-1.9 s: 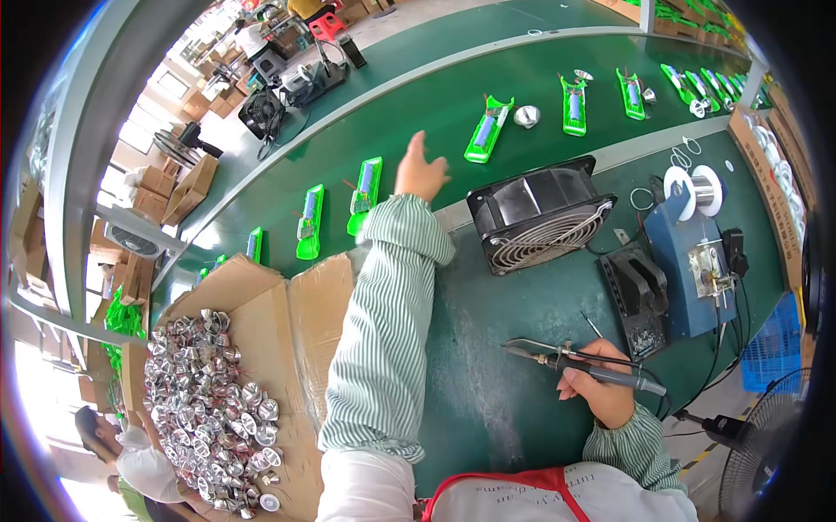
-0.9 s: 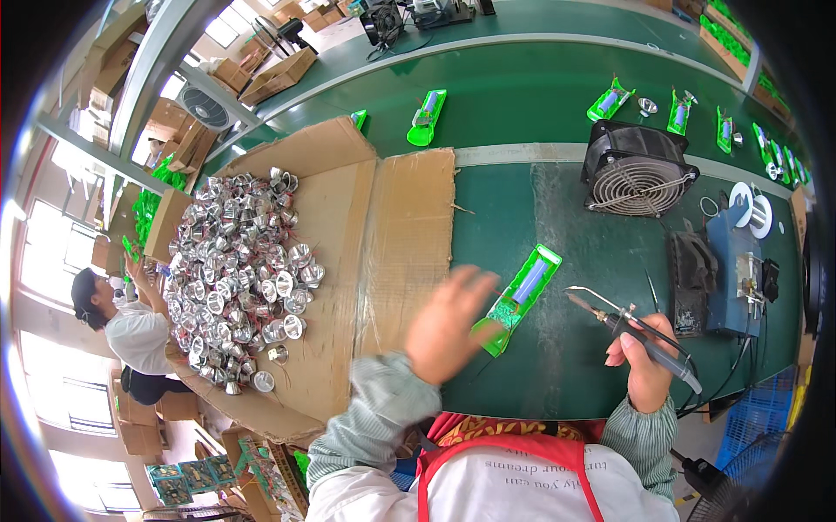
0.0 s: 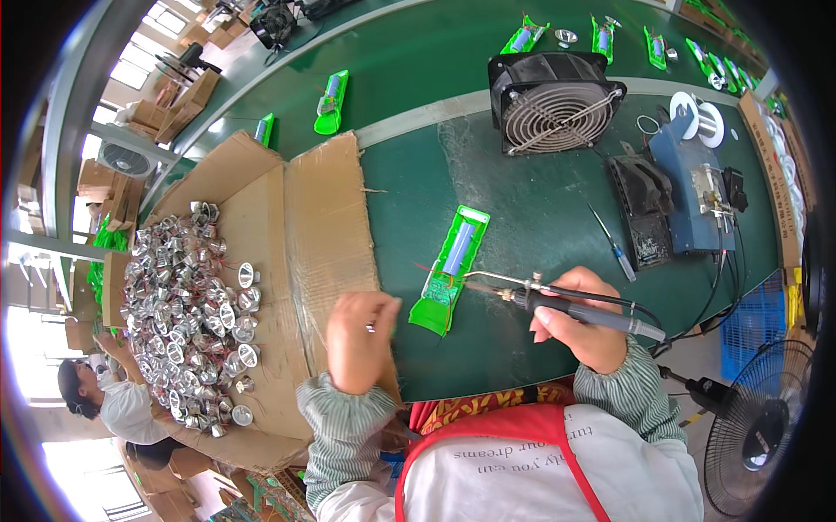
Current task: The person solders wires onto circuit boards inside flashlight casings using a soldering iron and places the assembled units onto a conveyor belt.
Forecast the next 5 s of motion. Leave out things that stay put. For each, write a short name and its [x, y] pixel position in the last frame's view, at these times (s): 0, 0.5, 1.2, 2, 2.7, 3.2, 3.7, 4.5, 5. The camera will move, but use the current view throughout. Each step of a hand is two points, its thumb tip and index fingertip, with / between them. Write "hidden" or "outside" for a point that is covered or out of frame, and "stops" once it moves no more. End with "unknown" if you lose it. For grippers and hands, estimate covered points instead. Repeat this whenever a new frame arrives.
soldering iron: [564, 307] [542, 312] [549, 309] [549, 319] [551, 314] [548, 316] [545, 317] [587, 294] [612, 287]
silver reflector with wires: [371, 328] hidden hidden hidden hidden hidden hidden [409, 337] [410, 330]
left hand: [382, 305]/[377, 302] [426, 312]/[420, 309] [424, 311]/[419, 308] [428, 313]/[424, 312] [414, 321]/[411, 315] [428, 313]/[425, 310] unknown
right hand: [545, 313]/[550, 303] [515, 318]/[518, 308] [522, 315]/[524, 304] [521, 327]/[523, 314] [524, 321]/[526, 307] [521, 322]/[523, 308] [519, 324]/[519, 311] [555, 298]/[558, 290] [586, 283]/[591, 273]

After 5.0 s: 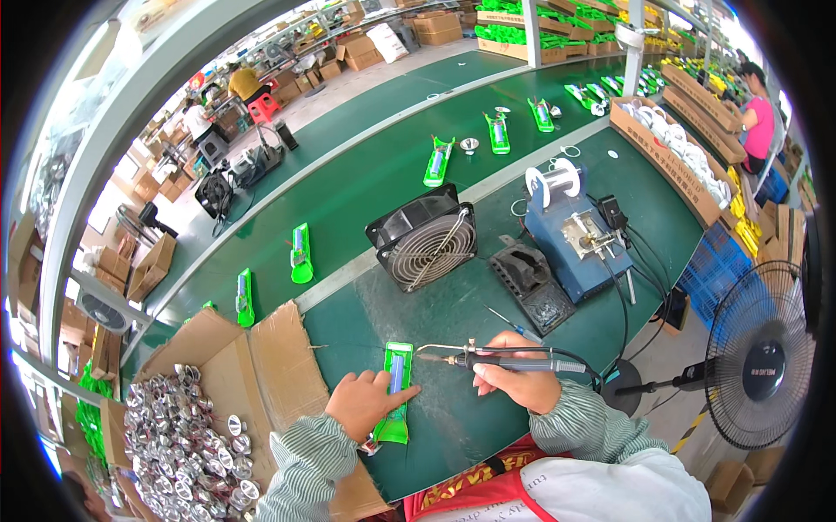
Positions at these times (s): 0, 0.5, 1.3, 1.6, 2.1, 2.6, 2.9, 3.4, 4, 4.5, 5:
soldering iron: [507, 363] [514, 361] [491, 375] [482, 384] [476, 387] [483, 379] [490, 377] [503, 366] [483, 385] [477, 387] [491, 377]
silver reflector with wires: [370, 446] [436, 363] [438, 372] stops
left hand: [376, 400]/[410, 386] [398, 424]/[378, 410] [393, 407]/[390, 405] [393, 409]/[389, 406] [392, 411]/[388, 408] [392, 412]/[388, 408] [392, 411]/[388, 408] [374, 438]/[354, 408] [390, 410]/[386, 407] stops
right hand: [482, 370]/[485, 361] [490, 366]/[495, 355] [474, 384]/[476, 373] [461, 397]/[462, 387] [454, 400]/[457, 389] [461, 393]/[465, 383] [467, 389]/[470, 379] [481, 377]/[484, 367] [461, 399]/[461, 388] [453, 402]/[456, 391] [466, 391]/[468, 381]

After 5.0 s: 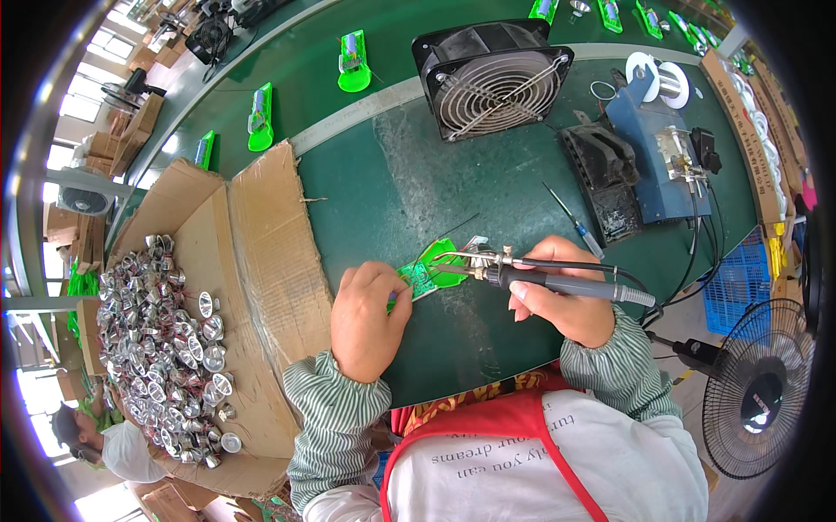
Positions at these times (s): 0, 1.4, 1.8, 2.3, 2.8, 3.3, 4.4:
soldering iron: [555, 282] [560, 257] [567, 237] [576, 239] [568, 260] [571, 275] [551, 290]
green flashlight casing: [413, 275] [388, 43] [467, 10] stops
green flashlight casing: [353, 61] [353, 61] [353, 61] [339, 67] [363, 279] [389, 261] [389, 261]
silver reflector with wires: [478, 253] [441, 22] [511, 0] stops
silver reflector with wires: hidden hidden hidden hidden hidden [226, 415] [339, 344]
left hand: [403, 293]/[399, 288] [374, 107]/[348, 106] [427, 42]/[405, 15] [375, 133]/[365, 83] [372, 333]/[357, 297] [242, 391]/[239, 400] [326, 320]/[314, 318]
right hand: [519, 293]/[523, 278] [529, 262]/[535, 253] [540, 240]/[546, 232] [556, 241]/[559, 227] [552, 259]/[555, 247] [543, 280]/[549, 267] [526, 296]/[532, 283]

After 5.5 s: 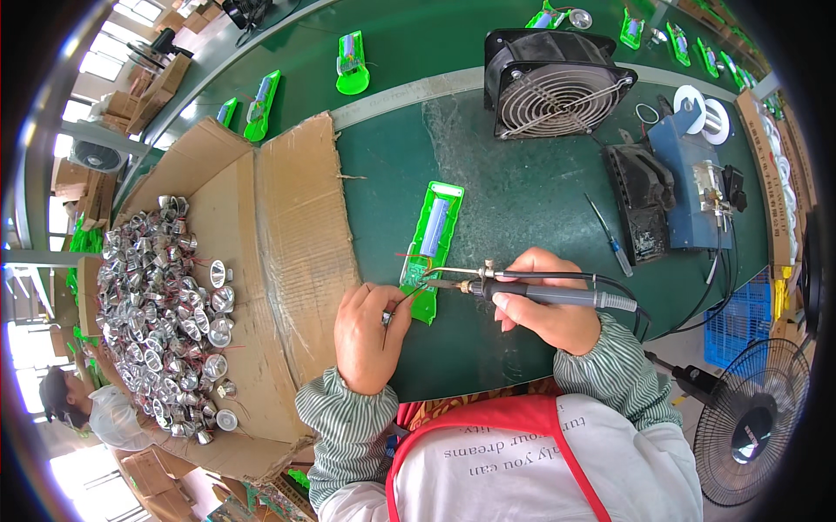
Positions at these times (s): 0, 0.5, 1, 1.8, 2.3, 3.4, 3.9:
soldering iron: [536, 294] [545, 289] [558, 289] [539, 291] [526, 292] [574, 277] [599, 258]
green flashlight casing: [431, 251] [431, 251] [431, 251] [431, 251] [434, 248] [441, 243] [485, 37]
silver reflector with wires: [387, 318] [387, 317] [395, 326] hidden hidden hidden [434, 114]
left hand: [405, 305]/[400, 303] [406, 306]/[401, 303] [388, 314]/[387, 303] [399, 296]/[399, 291] [408, 298]/[405, 293] [419, 314]/[401, 292] [445, 87]/[439, 73]
right hand: [503, 303]/[507, 290] [513, 299]/[515, 286] [527, 298]/[531, 286] [504, 300]/[506, 285] [494, 300]/[496, 287] [551, 280]/[554, 268] [568, 256]/[570, 247]

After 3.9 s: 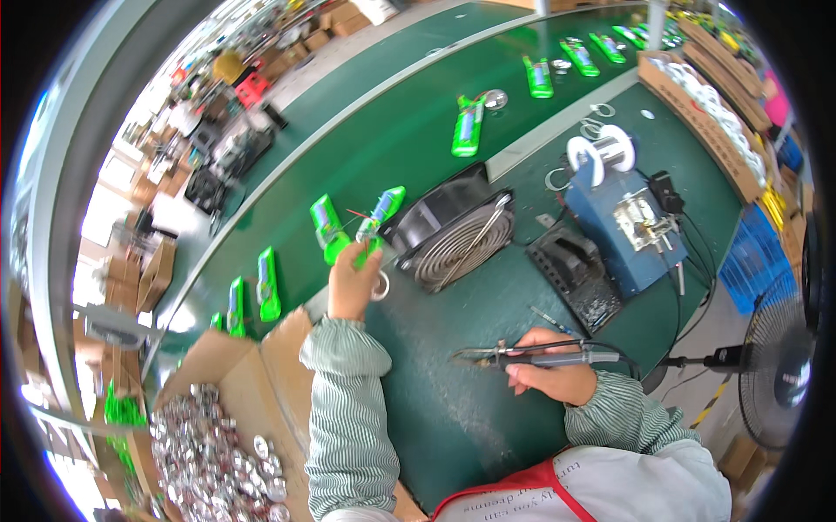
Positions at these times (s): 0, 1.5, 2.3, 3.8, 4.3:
soldering iron: [542, 359] [540, 383] [526, 395] [475, 412] [486, 408]
green flashlight casing: [376, 221] [423, 149] stops
green flashlight casing: [328, 228] [328, 228] [328, 228] [415, 389] [408, 392]
silver reflector with wires: hidden [248, 478] [329, 480] [393, 449] hidden
left hand: [375, 260]/[367, 245] [277, 475]/[261, 471] [304, 454]/[304, 450] [398, 437]/[390, 436] [397, 435]/[389, 434]
right hand: [512, 372]/[513, 363] [523, 389]/[525, 376] [504, 404]/[507, 390] [455, 426]/[455, 416] [463, 421]/[465, 409]

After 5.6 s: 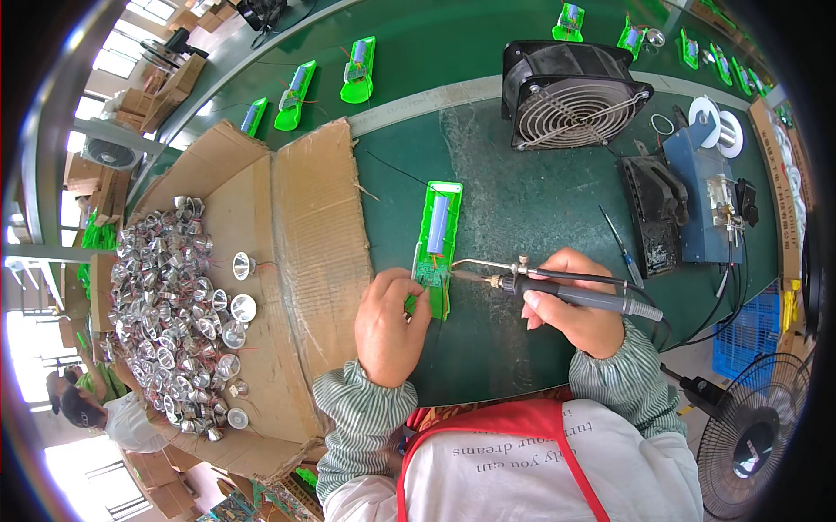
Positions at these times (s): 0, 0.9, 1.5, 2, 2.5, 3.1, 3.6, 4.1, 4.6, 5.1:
soldering iron: [564, 292] [609, 263] [613, 259] [606, 280] [603, 293] [562, 309] [536, 304] [544, 301] [540, 303] [527, 301]
green flashlight casing: [436, 249] [541, 23] stops
green flashlight casing: [358, 69] [358, 69] [388, 92] [424, 262] [429, 262] [429, 262] [429, 261] [430, 262] [430, 262] hidden
silver reflector with wires: [243, 266] [243, 266] [243, 266] [243, 266] [236, 314] [396, 344] hidden hidden hidden hidden
left hand: [425, 300]/[416, 292] [487, 58]/[474, 23] [409, 129]/[388, 85] [412, 306]/[397, 268] [281, 264]/[278, 257] [401, 299]/[397, 297] [417, 305]/[413, 308] [420, 305]/[414, 310] [412, 307]/[405, 306] unknown
right hand: [532, 303]/[539, 289] [592, 260]/[597, 251] [597, 255]/[600, 247] [589, 278]/[594, 268] [585, 292]/[591, 280] [532, 316]/[537, 304] [508, 315]/[511, 303] [513, 313]/[517, 300] [509, 310]/[512, 297] [498, 308]/[501, 296]

